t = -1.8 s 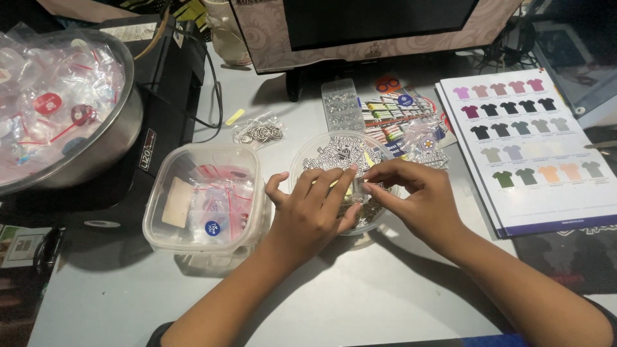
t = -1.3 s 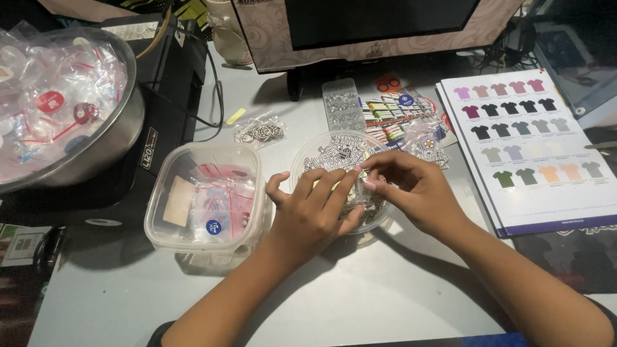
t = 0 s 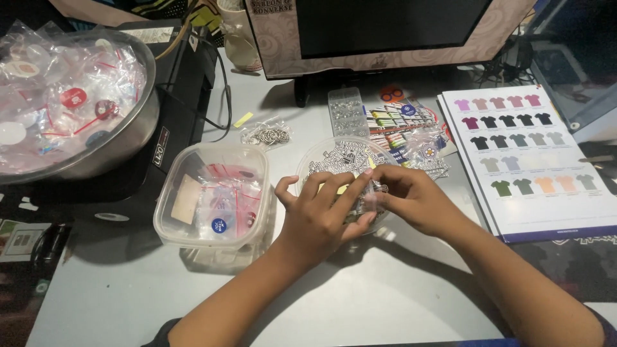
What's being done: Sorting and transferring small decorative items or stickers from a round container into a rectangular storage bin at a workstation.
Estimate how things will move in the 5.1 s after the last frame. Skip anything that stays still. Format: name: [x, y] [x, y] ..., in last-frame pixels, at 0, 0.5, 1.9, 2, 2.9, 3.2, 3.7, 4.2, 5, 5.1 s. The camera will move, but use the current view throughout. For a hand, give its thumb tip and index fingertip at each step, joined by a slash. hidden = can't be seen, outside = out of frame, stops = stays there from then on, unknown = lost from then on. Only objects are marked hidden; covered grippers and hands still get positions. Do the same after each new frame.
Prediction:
small clear zip bag with blue round badge: [364, 199] [360, 185] [364, 196] [364, 195] [362, 191] [364, 190] [360, 199] [338, 189] stops
left hand: [370, 208]/[367, 175] [347, 191]/[319, 142] [356, 196]/[356, 187] [355, 196]/[355, 186] [352, 196]/[349, 186] [350, 186]/[355, 182] [371, 213]/[368, 177] [359, 196]/[347, 165] stops
right hand: [364, 200]/[362, 191] [374, 188]/[374, 185] [369, 200]/[368, 192] [369, 196]/[365, 188] [371, 192]/[370, 186] [371, 190]/[369, 188] [366, 200]/[364, 195] [370, 208]/[381, 198] [373, 201]/[378, 185] [373, 195]/[376, 182]

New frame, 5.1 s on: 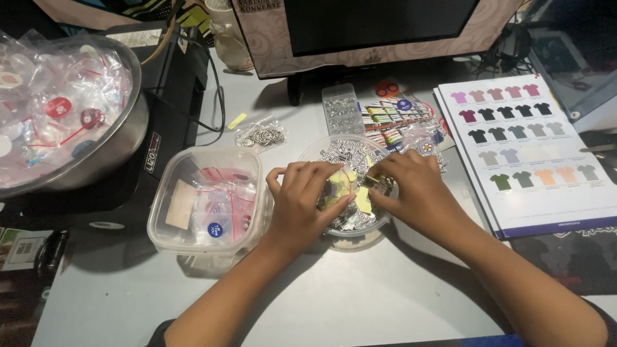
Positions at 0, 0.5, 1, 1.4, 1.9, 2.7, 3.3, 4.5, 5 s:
small clear zip bag with blue round badge: [333, 188] [333, 189] [334, 189] [338, 189] [345, 190] [348, 192] [354, 194] [355, 186] [357, 189]
black-and-white printed sticker: [373, 183] [363, 177] [366, 168] [369, 174] [361, 182] [358, 189] hidden hidden hidden
left hand: [350, 196]/[342, 166] [351, 197]/[341, 167] [350, 196]/[340, 167] [353, 196]/[342, 166] [352, 198]/[344, 170] [356, 198]/[345, 172] [363, 206]/[356, 177] [347, 192]/[326, 149] [350, 198]/[345, 190]
right hand: [369, 194]/[372, 180] [366, 182]/[365, 171] [375, 170]/[381, 168] [371, 181]/[378, 178] [360, 190]/[357, 168] [363, 186]/[355, 179] [360, 189]/[362, 172] [371, 182]/[375, 176] [372, 183]/[376, 178]

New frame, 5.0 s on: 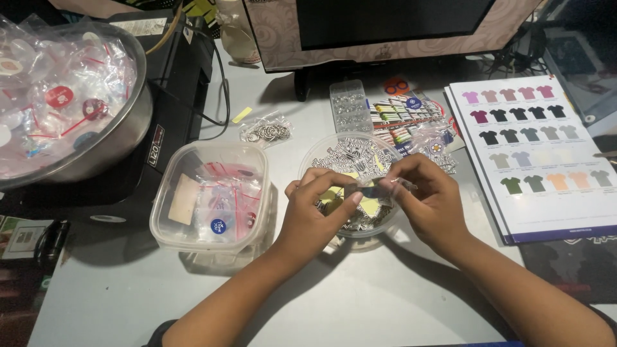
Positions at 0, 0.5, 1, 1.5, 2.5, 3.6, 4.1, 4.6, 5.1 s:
left hand: [359, 198]/[354, 190] [351, 196]/[338, 194] [350, 191]/[344, 183] [359, 200]/[348, 190] [368, 209]/[357, 189] [360, 197]/[356, 181] [353, 190]/[352, 192] [359, 194]/[359, 191] [352, 189]/[345, 188]
right hand: [382, 184]/[387, 179] [371, 203]/[368, 186] [374, 203]/[369, 186] [374, 206]/[375, 190] [372, 212]/[377, 203] [378, 200]/[377, 190] [381, 190]/[384, 182] [386, 184]/[385, 181] [384, 198]/[381, 194]

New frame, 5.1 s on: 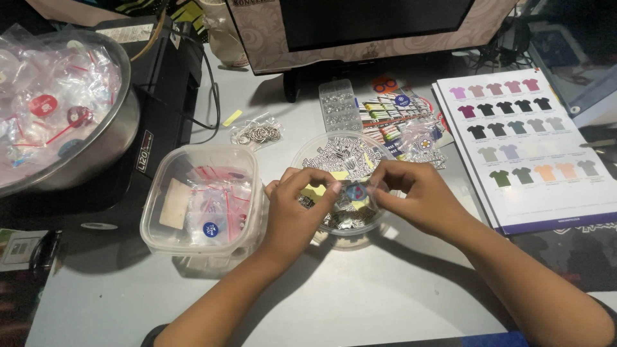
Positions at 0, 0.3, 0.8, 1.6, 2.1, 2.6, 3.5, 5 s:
left hand: [339, 188]/[333, 187] [338, 186]/[333, 186] [341, 189]/[339, 177] [340, 187]/[342, 177] [336, 183]/[335, 176] [332, 181]/[329, 178] stops
right hand: [372, 196]/[368, 192] [369, 197]/[364, 191] [370, 192]/[366, 190] [367, 189]/[361, 192] [363, 192]/[357, 181] [369, 180]/[362, 168] [370, 189]/[370, 186] [365, 192]/[365, 185]

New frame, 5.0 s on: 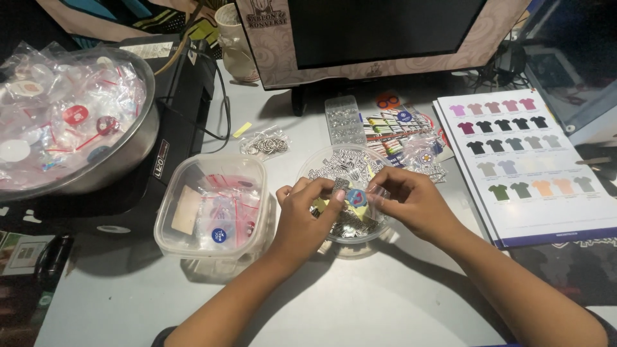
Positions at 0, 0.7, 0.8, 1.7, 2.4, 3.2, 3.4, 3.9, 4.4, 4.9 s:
small clear zip bag with blue round badge: [357, 197] [358, 195] [359, 195] [357, 192] [356, 205] [354, 209] [353, 215] [365, 190] [427, 142] [418, 153]
left hand: [342, 194]/[335, 191] [338, 191]/[334, 189] [341, 192]/[335, 190] [351, 200]/[316, 150] [355, 203]/[350, 190] [352, 202]/[349, 199] [349, 201]/[342, 201] [354, 208]/[350, 206] [338, 198]/[339, 180] [324, 203]/[337, 194]
right hand: [369, 201]/[369, 194] [365, 195]/[360, 187] [366, 192]/[362, 187] [376, 180]/[369, 177] [365, 200]/[363, 192] [361, 206]/[358, 192] [363, 202]/[361, 197] [388, 173]/[379, 168] [445, 135]/[438, 131] [432, 145]/[444, 114]

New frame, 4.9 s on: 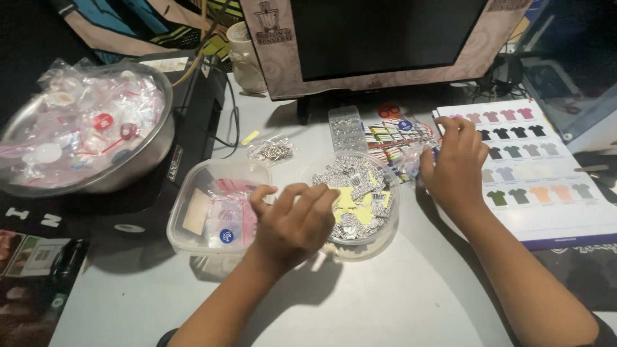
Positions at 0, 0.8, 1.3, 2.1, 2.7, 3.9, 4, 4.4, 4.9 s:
small clear zip bag with blue round badge: [416, 159] [409, 183] stops
small clear zip bag with red seal: hidden hidden [219, 178] [346, 201] [351, 214] [350, 217] [350, 217] [358, 216] [355, 210]
left hand: [323, 203]/[335, 194] [233, 211]/[234, 204] [224, 152]/[226, 150] [346, 196]/[345, 188] [365, 216]/[349, 211] [355, 211]/[346, 218] [355, 212]/[346, 218] [363, 221]/[350, 224] [360, 213]/[356, 185]
right hand: [429, 152]/[439, 122] [364, 232]/[367, 229] [365, 226]/[365, 220] [357, 206]/[354, 196] [356, 210]/[355, 203] [354, 216]/[357, 216] [353, 217]/[357, 217] [362, 210]/[367, 213] [361, 207]/[373, 199]

